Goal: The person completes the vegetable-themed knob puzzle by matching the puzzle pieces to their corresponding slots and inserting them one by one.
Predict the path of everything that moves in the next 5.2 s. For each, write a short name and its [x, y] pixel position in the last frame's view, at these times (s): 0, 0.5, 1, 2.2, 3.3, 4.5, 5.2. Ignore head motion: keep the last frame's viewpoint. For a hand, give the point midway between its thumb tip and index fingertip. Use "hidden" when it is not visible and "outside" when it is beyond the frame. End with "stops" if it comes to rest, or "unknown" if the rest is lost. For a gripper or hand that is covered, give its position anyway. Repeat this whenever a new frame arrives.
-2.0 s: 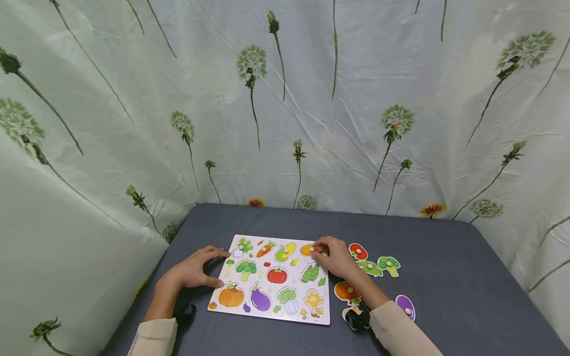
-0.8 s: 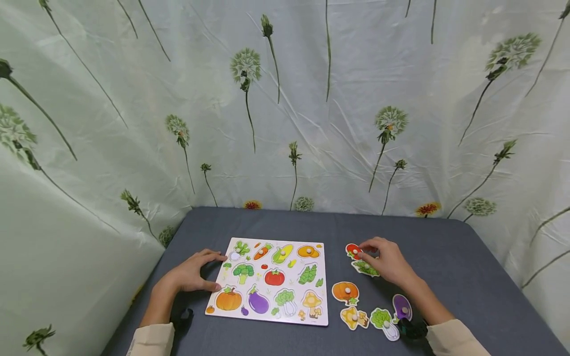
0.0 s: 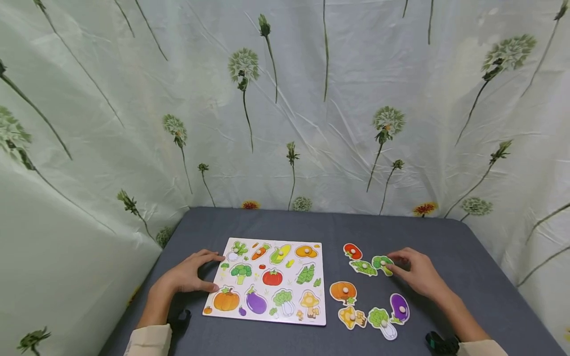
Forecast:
green broccoli puzzle piece: [383, 264] [383, 264] [380, 263] [372, 251] [337, 245] [293, 246] [269, 255]
right hand: [385, 265] [385, 271] [381, 266] [374, 253] [337, 248] [292, 249] [268, 257]

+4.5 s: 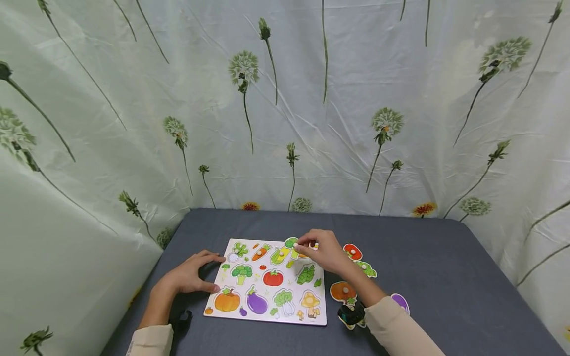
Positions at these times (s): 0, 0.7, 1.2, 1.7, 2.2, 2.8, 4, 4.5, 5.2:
green broccoli puzzle piece: [294, 246] [270, 255] [251, 266] [241, 270] stops
right hand: [293, 249] [268, 257] [249, 268] [238, 271] [237, 276] [237, 275] [260, 263] [287, 259] [322, 252]

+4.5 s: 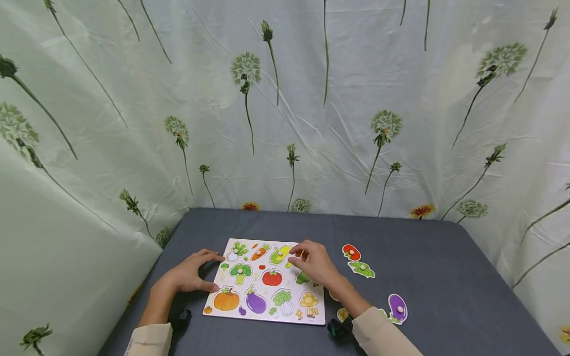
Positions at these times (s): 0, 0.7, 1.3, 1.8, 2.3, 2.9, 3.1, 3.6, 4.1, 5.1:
red tomato puzzle piece: [351, 252] [351, 252] [351, 252] [351, 251] [351, 252] [351, 252] [352, 251] [351, 250] [342, 254] [314, 256]
right hand: [287, 259] [321, 253] [344, 252] [348, 256] [350, 255] [350, 255] [351, 254] [348, 252] [340, 254] [312, 258]

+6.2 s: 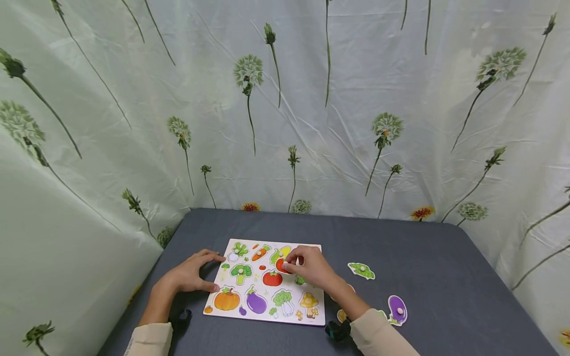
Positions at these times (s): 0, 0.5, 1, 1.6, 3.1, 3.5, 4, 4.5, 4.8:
red tomato puzzle piece: [284, 265] [277, 272] [272, 277] stops
right hand: [281, 268] [274, 273] [268, 278] [268, 280] [306, 265] [324, 264] [343, 264] [353, 269] [356, 269]

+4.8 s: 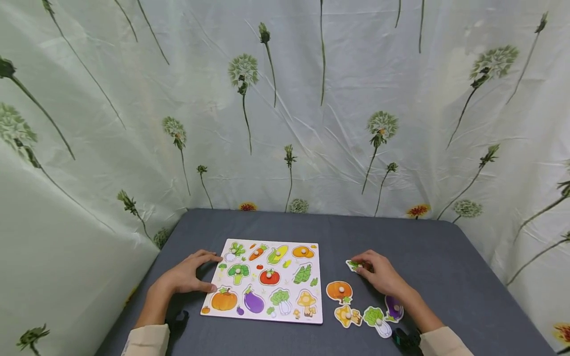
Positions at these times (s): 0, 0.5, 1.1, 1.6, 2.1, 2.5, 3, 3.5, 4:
green pea pod puzzle piece: [358, 267] [359, 267] [359, 266] [354, 263] [343, 262] [332, 263] [320, 268] [308, 274] [302, 274]
right hand: [353, 268] [358, 269] [359, 267] [354, 266] [343, 266] [332, 267] [318, 272] [307, 276] [301, 278]

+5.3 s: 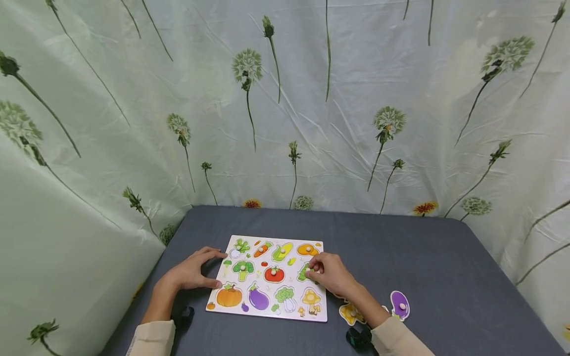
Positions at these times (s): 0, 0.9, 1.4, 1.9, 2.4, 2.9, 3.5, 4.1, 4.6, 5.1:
orange pumpkin puzzle piece: [343, 290] [343, 290] [343, 290] [343, 289] [348, 285] [345, 274] [340, 273] [318, 270] [300, 270] [279, 274]
right hand: [304, 274] [328, 269] [339, 280] [343, 290] [343, 286] [341, 276] [335, 276] [314, 272] [294, 273] [274, 277]

